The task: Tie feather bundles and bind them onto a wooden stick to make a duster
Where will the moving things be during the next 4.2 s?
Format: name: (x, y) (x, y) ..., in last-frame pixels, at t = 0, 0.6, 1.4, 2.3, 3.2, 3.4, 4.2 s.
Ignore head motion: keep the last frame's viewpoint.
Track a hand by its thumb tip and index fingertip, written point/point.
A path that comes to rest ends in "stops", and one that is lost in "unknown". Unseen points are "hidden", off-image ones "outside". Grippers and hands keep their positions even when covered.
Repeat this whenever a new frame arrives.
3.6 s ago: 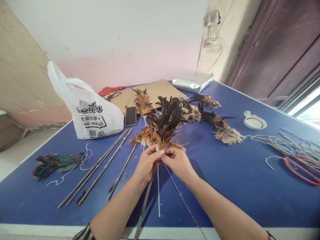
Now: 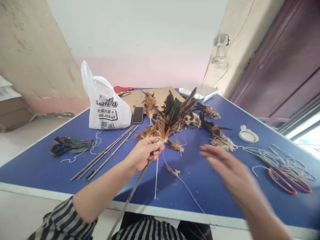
wooden stick with feather duster head: (162, 136) (165, 144) (164, 151) (159, 164) (147, 131) (157, 133) (155, 135)
pink string: (187, 189) (196, 221) hidden (184, 184) (183, 186) stops
small brown feather bundle: (175, 146) (175, 146) (175, 146) (175, 146) (175, 146) (175, 146) (174, 133)
small loose brown feather: (174, 173) hidden hidden (175, 147) (175, 179) stops
left hand: (165, 143)/(164, 147) (166, 152)/(165, 155) (166, 162)/(166, 161) (144, 167)/(157, 161) (145, 138)/(148, 136) (155, 138)/(158, 137) (157, 139)/(160, 140)
right hand: (210, 160)/(207, 149) (164, 163)/(159, 166) (156, 168)/(160, 176) (176, 129)/(180, 136) unknown

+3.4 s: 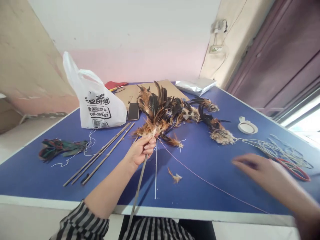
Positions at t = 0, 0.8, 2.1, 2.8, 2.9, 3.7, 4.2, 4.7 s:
wooden stick with feather duster head: (154, 131) (152, 133) (154, 134) (156, 134) (158, 135) (158, 172) (106, 124) (148, 135)
pink string: (210, 184) (210, 184) (210, 184) (193, 193) (195, 196) (200, 183) (190, 154) (201, 185)
small brown feather bundle: (174, 141) (172, 129) (160, 130) hidden hidden hidden hidden hidden
left hand: (152, 136)/(156, 135) (154, 137)/(157, 137) (154, 137)/(155, 145) (157, 138)/(155, 146) (158, 141)/(158, 148) (141, 180)/(158, 170) (105, 130)/(104, 139) (147, 137)/(145, 144)
right hand: (220, 158)/(220, 159) (170, 136)/(172, 139) (158, 138)/(159, 139) (160, 146)/(159, 153) (160, 148)/(159, 155) (154, 153)/(152, 159) (205, 163)/(203, 168) (207, 160)/(202, 149)

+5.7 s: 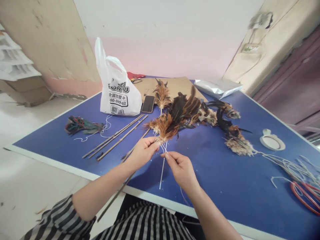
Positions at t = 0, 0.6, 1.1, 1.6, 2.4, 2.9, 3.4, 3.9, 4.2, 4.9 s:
wooden stick with feather duster head: (163, 137) (165, 149) (148, 155) (156, 135) (153, 130) (148, 127) (149, 128) (146, 127) stops
pink string: (182, 193) (169, 203) (205, 180) (180, 162) (158, 146) stops
wide bunch of golden-brown feathers: (156, 125) (156, 125) (156, 125) (156, 125) (156, 125) (156, 125) (156, 125) (156, 125) (161, 123) (165, 123)
left hand: (161, 142)/(159, 150) (159, 158)/(165, 153) (144, 159)/(149, 159) (153, 147)/(153, 137) (151, 133)/(153, 132) (145, 131)/(149, 129) (147, 132)/(149, 130) (144, 130)/(146, 128) stops
right hand: (166, 155)/(162, 159) (160, 164)/(155, 169) (182, 141)/(179, 145) unknown

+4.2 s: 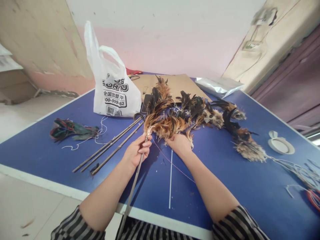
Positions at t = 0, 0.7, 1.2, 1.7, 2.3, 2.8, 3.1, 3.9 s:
wooden stick with feather duster head: (149, 131) (149, 132) (155, 140) (156, 141) (156, 142) (154, 141) (153, 140) (166, 146)
pink string: (179, 169) (179, 169) (179, 169) (179, 169) (179, 169) (179, 169) (179, 169) (163, 163)
wide bunch of golden-brown feathers: (169, 129) (174, 129) (163, 131) (166, 130) (173, 129) (187, 129) (181, 132) (181, 132)
left hand: (146, 136)/(148, 134) (148, 136)/(150, 134) (156, 139)/(158, 139) (156, 140)/(160, 142) (157, 140)/(158, 145) (156, 139)/(156, 143) (155, 138)/(156, 141) (164, 152)/(169, 146)
right hand: (168, 139)/(172, 143) (178, 143)/(179, 147) (160, 144)/(160, 146) (159, 143)/(158, 147) (160, 145)/(159, 143) (182, 132)/(183, 134) (172, 146)/(172, 139) (167, 175)/(159, 176)

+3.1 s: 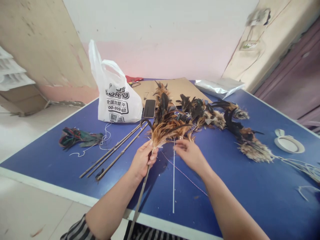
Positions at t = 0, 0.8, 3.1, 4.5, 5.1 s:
wooden stick with feather duster head: (154, 144) (166, 149) (154, 138) (174, 162) (175, 163)
pink string: (186, 177) (163, 166) (206, 219) (183, 222) (184, 215)
left hand: (156, 142)/(157, 144) (164, 155)/(169, 149) (153, 144)/(152, 145) (172, 172)/(178, 166) (172, 170)/(176, 163)
right hand: (173, 149)/(174, 143) (168, 177)/(160, 179) (270, 221)/(249, 202) (177, 186)/(173, 191) (183, 184)/(175, 180)

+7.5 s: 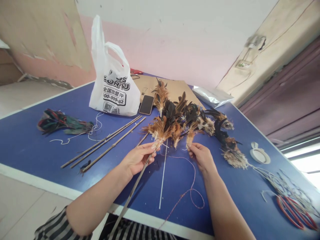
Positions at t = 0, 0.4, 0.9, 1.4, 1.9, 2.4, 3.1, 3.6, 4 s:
wooden stick with feather duster head: (158, 142) (161, 143) (161, 146) (156, 141) (164, 145) (162, 148) (164, 148) (166, 149) (168, 151)
small brown feather bundle: (190, 137) (173, 142) (169, 141) (196, 144) (178, 145) (172, 142) (171, 140) (173, 140) (176, 142)
left hand: (157, 149)/(158, 145) (162, 149)/(162, 145) (159, 149)/(162, 148) (154, 148)/(157, 144) (162, 150)/(163, 146) (160, 155)/(167, 148) (163, 155)/(168, 154) (166, 153)/(168, 152) (168, 157)/(167, 155)
right hand: (187, 145)/(188, 148) (168, 149)/(171, 152) (161, 149)/(163, 153) (188, 151)/(190, 152) (170, 154)/(172, 156) (163, 155)/(165, 158) (163, 154)/(162, 157) (166, 154)/(167, 151) (168, 156)/(169, 151)

